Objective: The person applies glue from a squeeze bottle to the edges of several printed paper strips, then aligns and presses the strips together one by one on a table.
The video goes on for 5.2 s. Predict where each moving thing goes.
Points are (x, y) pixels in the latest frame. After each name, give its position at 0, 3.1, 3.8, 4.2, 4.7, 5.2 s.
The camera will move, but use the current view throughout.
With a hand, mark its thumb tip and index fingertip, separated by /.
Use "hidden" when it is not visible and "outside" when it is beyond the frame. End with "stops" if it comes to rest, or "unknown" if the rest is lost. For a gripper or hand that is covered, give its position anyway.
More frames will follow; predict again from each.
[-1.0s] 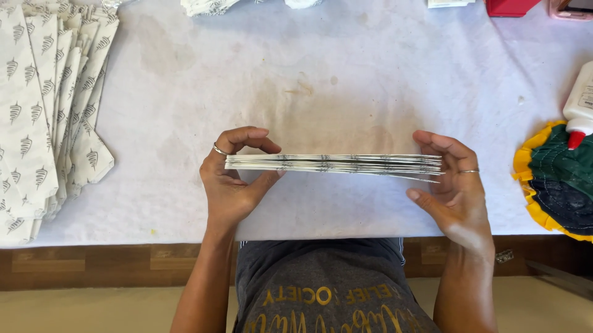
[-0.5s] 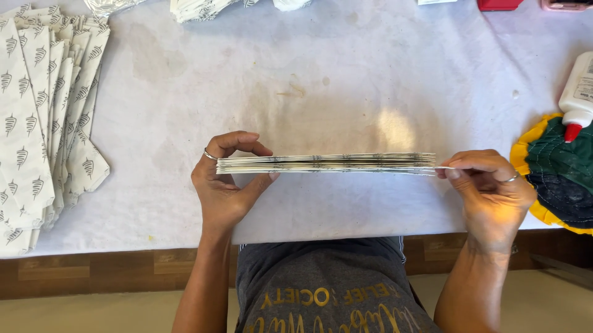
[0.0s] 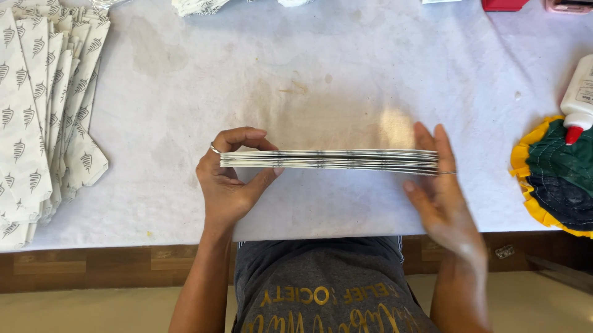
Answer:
stack of printed paper strips: (329, 161) outside stops
tapered leaf-print paper strip: hidden (170, 101) (189, 109) (193, 107) (261, 114) (355, 118)
tapered leaf-print paper strip: hidden (222, 69) (222, 69) (222, 69) (234, 126) (250, 135)
left hand: (281, 163)/(260, 136) (208, 160)/(144, 132) (217, 143)/(188, 145) (247, 148)/(182, 153) (270, 147)/(257, 146) (335, 182)/(326, 172)
right hand: (412, 185)/(443, 128) (457, 62)/(461, 44) (304, 202)/(298, 161) (305, 196)/(308, 156) (298, 192)/(310, 143) (371, 176)/(389, 164)

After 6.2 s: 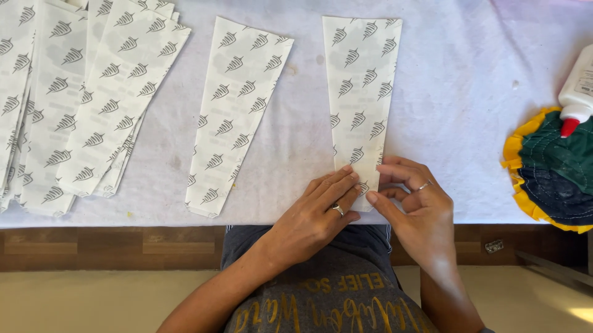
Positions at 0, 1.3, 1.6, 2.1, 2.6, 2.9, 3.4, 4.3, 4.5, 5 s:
tapered leaf-print paper strip: (360, 111) (374, 117) (373, 120) (362, 123) (456, 118) (482, 125) stops
tapered leaf-print paper strip: (233, 115) (233, 115) (233, 115) (233, 115) (233, 115) (221, 119) (352, 117) (392, 126) (370, 126) (372, 124)
left hand: (360, 213)/(362, 187) (366, 208)/(361, 210) (365, 207)/(357, 208) (348, 205)/(357, 206) (230, 158)/(191, 142) (238, 157)/(191, 165) (344, 166)/(316, 127) (358, 220)/(361, 203) (366, 222)/(366, 217) (366, 219)/(362, 220)
right hand: (372, 195)/(379, 169) (379, 209)/(384, 210) (381, 209)/(390, 211) (376, 202)/(392, 188) (456, 185)/(466, 177) (484, 188)/(497, 181) (379, 199)/(386, 180) (380, 224)/(381, 220) (389, 224)/(385, 219) (384, 220)/(386, 216)

